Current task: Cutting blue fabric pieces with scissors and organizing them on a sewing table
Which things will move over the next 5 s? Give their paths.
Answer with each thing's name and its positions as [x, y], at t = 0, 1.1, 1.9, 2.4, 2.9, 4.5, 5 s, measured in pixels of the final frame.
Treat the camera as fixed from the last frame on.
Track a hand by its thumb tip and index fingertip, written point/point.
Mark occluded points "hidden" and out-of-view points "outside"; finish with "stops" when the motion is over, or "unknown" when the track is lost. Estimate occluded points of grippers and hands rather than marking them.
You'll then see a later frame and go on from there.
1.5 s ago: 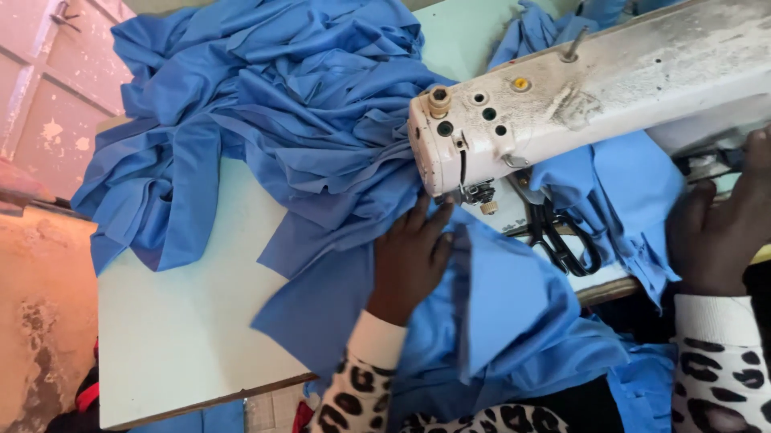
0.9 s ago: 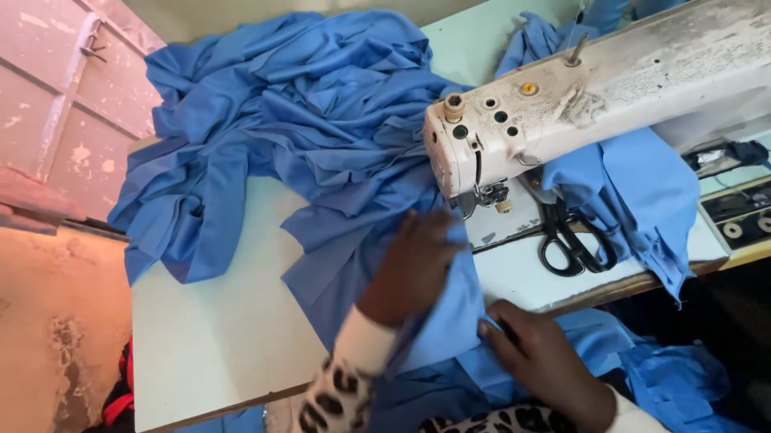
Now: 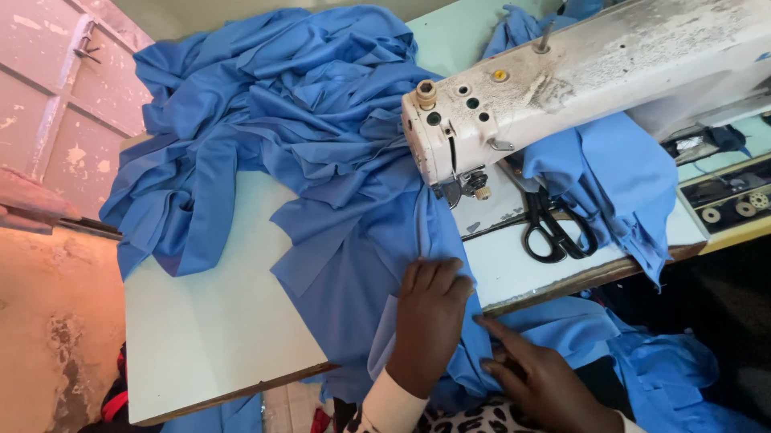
blue fabric panel: [385, 283] [363, 254] [431, 242] [425, 242] [285, 241] [201, 417] [201, 417]
left hand: [466, 287]/[469, 289] [449, 224]/[444, 208] [419, 186]/[430, 182] [406, 190]/[427, 177] [295, 260]/[254, 265] outside unknown
right hand: [486, 367]/[478, 316] [462, 264]/[451, 236] [671, 141]/[719, 100] [700, 162]/[708, 124] [691, 185]/[734, 133] [508, 413]/[499, 405] outside

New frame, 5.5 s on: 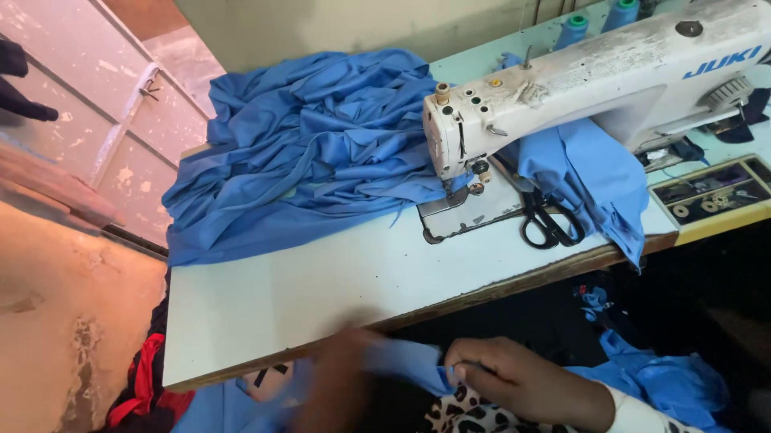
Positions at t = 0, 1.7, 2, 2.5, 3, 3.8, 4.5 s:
blue fabric panel: [404, 363] [430, 279] [488, 310] [504, 322] [538, 332] [536, 351] [359, 269]
left hand: [339, 368]/[348, 331] [80, 138]/[48, 115] [305, 228]/[296, 213] [477, 308]/[479, 270] [500, 332]/[500, 337] [534, 375]/[511, 381] [174, 209]/[154, 194]
right hand: [456, 363]/[455, 383] [603, 336]/[597, 331] [598, 297]/[587, 276] [583, 292]/[585, 313] [584, 287]/[591, 301] [597, 337]/[602, 333] [545, 267]/[537, 267]

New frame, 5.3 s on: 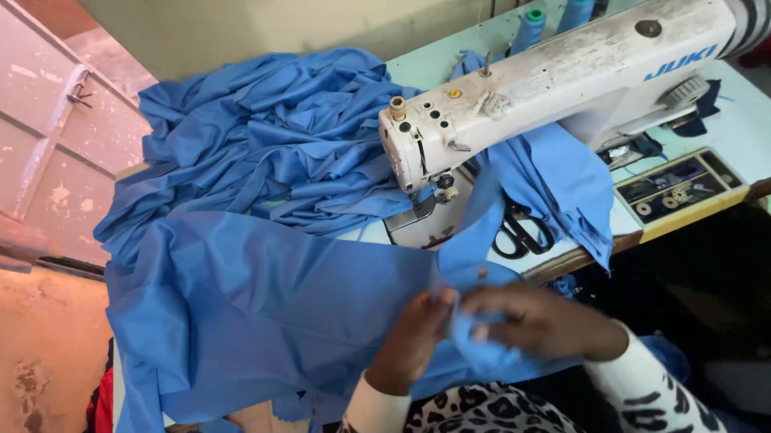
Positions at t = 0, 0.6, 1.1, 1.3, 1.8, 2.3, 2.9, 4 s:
blue fabric panel: [283, 307] [283, 307] [283, 307] [283, 307] [283, 307] [283, 307] [251, 305] [241, 311]
small blue fabric piece: [476, 277] [354, 302] [348, 299] [359, 313] [441, 368] [363, 369] [386, 283] [387, 283]
left hand: [438, 288]/[472, 278] [344, 322]/[326, 359] [379, 319]/[371, 319] [402, 350]/[390, 360] [491, 425]/[501, 398] [293, 316]/[303, 324] [359, 248]/[348, 249] [363, 241]/[351, 241]
right hand: [479, 321]/[467, 311] [520, 211]/[497, 189] [470, 314]/[460, 273] [506, 307]/[483, 269] [503, 401]/[499, 386] [463, 381]/[466, 382] [455, 262]/[460, 260] [461, 259]/[463, 256]

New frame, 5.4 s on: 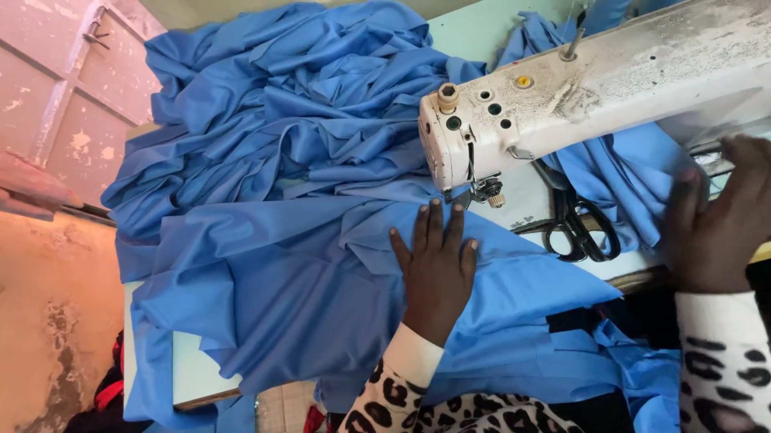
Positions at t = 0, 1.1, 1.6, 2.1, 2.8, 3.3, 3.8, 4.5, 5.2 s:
blue fabric panel: [313, 289] [328, 284] [324, 280] [291, 241] [322, 258] [323, 261] [304, 263] [304, 251] [279, 245]
small blue fabric piece: [464, 253] [481, 251] [479, 240] [418, 255] [422, 246] [422, 241] [422, 236] hidden hidden
left hand: [473, 241]/[459, 206] [479, 236]/[468, 202] [469, 230]/[463, 196] [424, 221]/[449, 201] [458, 287]/[467, 280] [458, 284]/[473, 265] [430, 224]/[453, 208] [461, 222]/[448, 206] [429, 203]/[437, 199]
right hand: [696, 173]/[725, 142] [708, 177]/[724, 130] [714, 176]/[728, 131] [462, 299]/[470, 296] [480, 350]/[477, 303] [486, 328]/[473, 291] [463, 258]/[451, 231] [487, 182]/[495, 191] [706, 162]/[701, 151]

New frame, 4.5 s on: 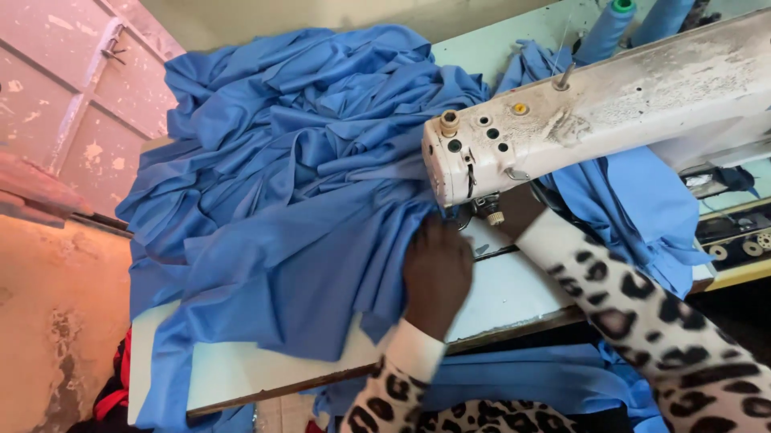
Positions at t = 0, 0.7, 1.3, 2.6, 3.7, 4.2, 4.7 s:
blue fabric panel: [313, 271] [290, 264] [265, 262] [334, 262] [372, 202] stops
blue fabric panel: [494, 375] [494, 375] [494, 375] [494, 375] [494, 375] outside outside
heap of blue fabric: [295, 118] [295, 118] [293, 124] [263, 165] [269, 108] stops
left hand: [466, 245]/[454, 229] [435, 226]/[443, 222] [424, 152]/[421, 133] [268, 221]/[214, 228] [356, 239]/[323, 200] [458, 422]/[443, 409] outside
right hand: [491, 206]/[498, 214] [702, 192]/[697, 181] [701, 194]/[722, 160] [691, 197]/[712, 157] [728, 214]/[753, 175] outside/[496, 409] outside

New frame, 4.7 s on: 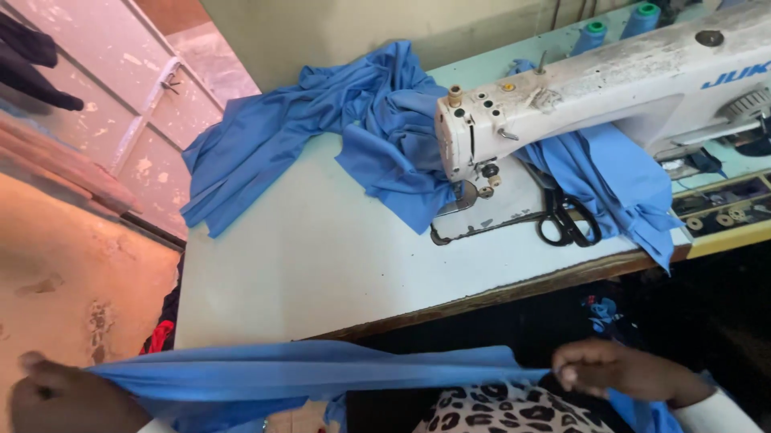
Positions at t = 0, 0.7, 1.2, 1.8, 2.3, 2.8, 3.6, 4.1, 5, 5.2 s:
blue fabric panel: [313, 370] [382, 397] [460, 339] [411, 291] [471, 253] [402, 260] [419, 274] [460, 316] [376, 307] [385, 266]
left hand: [40, 350]/[73, 375] [444, 382]/[431, 403] [371, 351]/[359, 353] [421, 254]/[413, 227] [208, 161]/[194, 159] [435, 254]/[452, 243] [441, 284]/[435, 274] [442, 358]/[434, 362] [259, 292]/[268, 267] [385, 179]/[382, 169]
right hand: [560, 370]/[564, 387] [522, 417]/[522, 428] [499, 330]/[472, 329] [417, 365]/[401, 297] [630, 291]/[617, 285] [494, 322]/[489, 326] [478, 265]/[483, 266] [511, 277]/[512, 274] [453, 334]/[433, 328] [476, 388]/[471, 385]

